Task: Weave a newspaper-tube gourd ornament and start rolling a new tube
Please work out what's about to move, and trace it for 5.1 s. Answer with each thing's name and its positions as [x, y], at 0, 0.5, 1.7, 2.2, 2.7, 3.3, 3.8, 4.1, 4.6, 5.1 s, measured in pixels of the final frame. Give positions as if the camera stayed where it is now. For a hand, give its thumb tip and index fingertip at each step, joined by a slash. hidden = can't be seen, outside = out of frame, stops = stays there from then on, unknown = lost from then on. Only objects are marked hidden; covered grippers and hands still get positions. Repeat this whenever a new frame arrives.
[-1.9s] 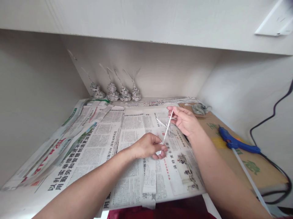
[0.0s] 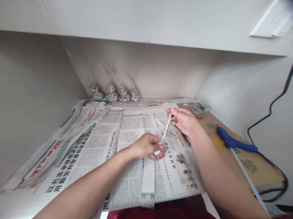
left hand: [168, 147]/[166, 153] [168, 147]/[166, 153] [169, 146]/[166, 152] [169, 146]/[167, 152] [170, 153]/[170, 158] [170, 154]/[170, 160] [167, 148]/[164, 156] [169, 148]/[166, 155] [164, 145]/[160, 153] [168, 147]/[165, 154]
right hand: [171, 110]/[169, 110] [171, 110]/[168, 110] [195, 111]/[196, 113] [170, 106]/[162, 106] [176, 107]/[172, 108] [177, 107]/[174, 111] [172, 105]/[173, 111] [175, 107]/[171, 112] [172, 106]/[172, 111] [173, 109]/[172, 110]

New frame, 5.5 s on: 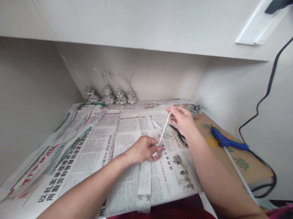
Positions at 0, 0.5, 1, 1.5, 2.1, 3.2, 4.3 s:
rolled newspaper strip tube: [163, 134] [158, 133] [158, 131] [157, 130] [157, 127] [155, 125] [154, 123]
left hand: [164, 148]/[161, 156] [164, 145]/[161, 153] [164, 144]/[163, 151] [162, 142]/[163, 148] [163, 142]/[162, 149] stops
right hand: [170, 106]/[168, 111] [156, 121]/[156, 125] [154, 123]/[156, 128] [154, 123]/[155, 127] [153, 124]/[157, 127] [154, 127]/[152, 129] [153, 126]/[153, 130]

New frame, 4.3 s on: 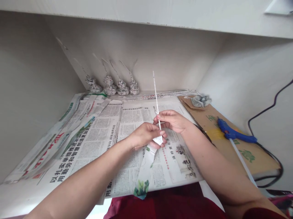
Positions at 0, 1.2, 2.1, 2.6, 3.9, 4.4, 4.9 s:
rolled newspaper strip tube: [158, 113] [138, 105] [146, 107] [149, 107] [157, 110] [150, 106] [142, 104]
left hand: [169, 132]/[167, 138] [146, 110]/[150, 111] [156, 117]/[158, 122] [160, 119]/[161, 126] [165, 132]/[165, 134] [161, 124]/[161, 127] [155, 117]/[157, 119]
right hand: [157, 116]/[157, 120] [145, 136]/[151, 141] [195, 101]/[197, 98] unknown

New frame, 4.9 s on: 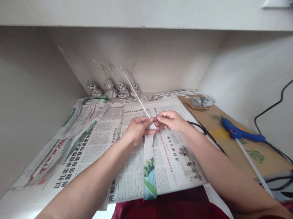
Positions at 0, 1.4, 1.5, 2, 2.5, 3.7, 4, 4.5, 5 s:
rolled newspaper strip tube: [142, 106] [160, 107] [157, 107] [162, 108] [161, 105] [162, 104] [163, 103] [165, 102] [165, 100]
left hand: [156, 119]/[158, 121] [167, 133]/[167, 137] [167, 132]/[167, 136] [170, 134]/[168, 138] [169, 134]/[167, 138] [169, 135]/[169, 140] [168, 134]/[168, 139] [171, 137]/[170, 142] [171, 137]/[170, 141]
right hand: [156, 118]/[155, 121] [157, 116]/[159, 120] [157, 116]/[156, 120] [158, 115]/[160, 119] [161, 115]/[159, 118] [161, 113]/[159, 117] stops

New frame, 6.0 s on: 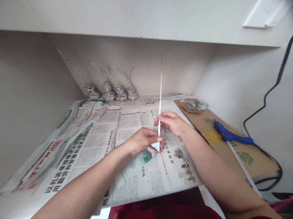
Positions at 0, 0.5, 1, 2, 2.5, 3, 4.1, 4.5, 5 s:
rolled newspaper strip tube: [160, 103] [157, 103] [152, 101] [160, 96] [160, 98] [161, 95] [167, 96] stops
left hand: [166, 139]/[164, 145] [166, 138]/[164, 142] [163, 134]/[163, 138] [165, 140]/[162, 145] [166, 141]/[164, 146] [166, 143]/[165, 147] [166, 144]/[166, 145] stops
right hand: [158, 116]/[157, 121] [180, 100]/[181, 100] unknown

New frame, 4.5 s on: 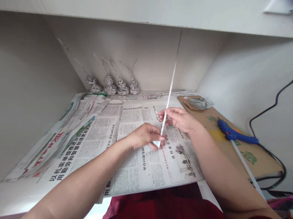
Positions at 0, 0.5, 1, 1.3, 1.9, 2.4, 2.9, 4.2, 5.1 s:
rolled newspaper strip tube: [170, 91] [172, 90] [178, 89] [194, 85] [193, 118] [179, 154] [186, 188] [174, 182] [172, 203]
left hand: [168, 140]/[168, 140] [168, 140]/[167, 139] [161, 137]/[164, 133] [145, 131]/[151, 128] [108, 147]/[112, 141] [78, 152]/[80, 148] [104, 113]/[110, 118] [111, 105]/[114, 109] [107, 104]/[110, 110]
right hand: [165, 110]/[161, 115] [165, 111]/[164, 114] [164, 107]/[164, 112] [160, 110]/[161, 113] [131, 139]/[131, 137] [114, 156]/[114, 150] [143, 143]/[138, 134] [163, 169]/[164, 177] [161, 171]/[162, 187]

